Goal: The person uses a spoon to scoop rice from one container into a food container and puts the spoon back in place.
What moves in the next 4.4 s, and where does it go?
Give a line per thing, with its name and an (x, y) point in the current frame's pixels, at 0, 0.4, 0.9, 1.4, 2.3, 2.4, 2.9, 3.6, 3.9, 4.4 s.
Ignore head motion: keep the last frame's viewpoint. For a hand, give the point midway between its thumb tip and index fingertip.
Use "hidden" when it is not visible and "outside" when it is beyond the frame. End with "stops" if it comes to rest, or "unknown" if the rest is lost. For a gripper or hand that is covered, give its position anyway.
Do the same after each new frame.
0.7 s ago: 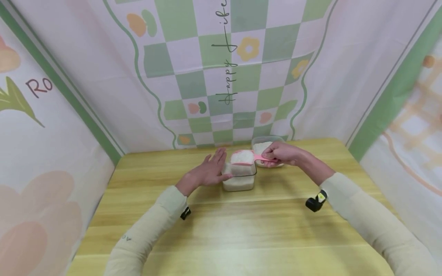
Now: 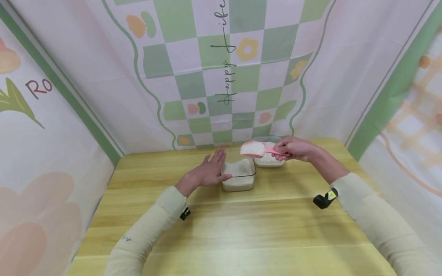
pink plastic scoop: (262, 150) (273, 146) (283, 144) (285, 145) (282, 143) (282, 144) (281, 147) (283, 150) (285, 150) (288, 149)
right hand: (283, 154) (293, 150) (300, 148) (304, 148) (298, 147) (298, 147) (297, 149) (300, 153) (302, 152) (306, 152)

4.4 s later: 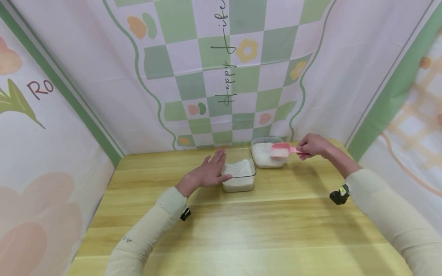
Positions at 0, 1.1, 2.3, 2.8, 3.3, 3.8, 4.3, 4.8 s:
pink plastic scoop: (288, 150) (289, 144) hidden (238, 167) (238, 170) (241, 168) (245, 164) (250, 160)
right hand: (306, 152) (306, 147) (248, 162) (252, 166) (255, 168) (256, 167) (263, 165) (269, 163)

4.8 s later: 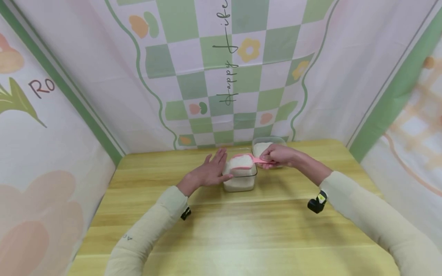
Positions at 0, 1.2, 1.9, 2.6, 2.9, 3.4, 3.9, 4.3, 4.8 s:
pink plastic scoop: (251, 160) (277, 145) (294, 146) (293, 144) (295, 144) (297, 148) (298, 149) stops
right hand: (270, 163) (296, 151) (308, 152) (308, 148) (309, 149) (310, 153) (311, 154) (311, 156) (312, 158)

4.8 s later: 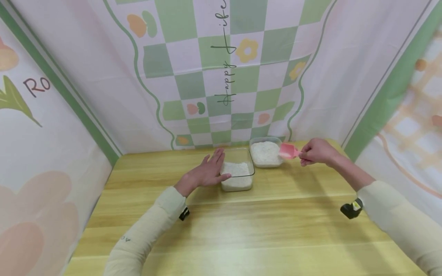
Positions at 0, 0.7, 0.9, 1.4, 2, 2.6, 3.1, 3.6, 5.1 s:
pink plastic scoop: (294, 153) (287, 150) (273, 149) (246, 156) (230, 163) (238, 171) (240, 168) (242, 165) (258, 154)
right hand: (309, 158) (304, 155) (293, 155) (268, 157) (249, 162) (254, 170) (254, 169) (260, 167) (278, 158)

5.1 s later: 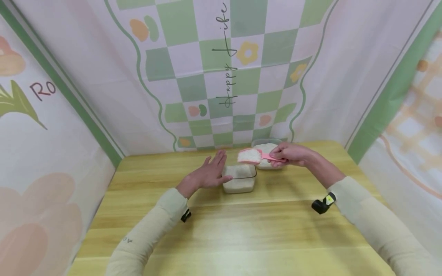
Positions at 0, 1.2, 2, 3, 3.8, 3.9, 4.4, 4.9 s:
pink plastic scoop: (259, 156) (283, 147) stops
right hand: (279, 160) (301, 150) (303, 149) (302, 148) (302, 148) (302, 148) (301, 150) (301, 151)

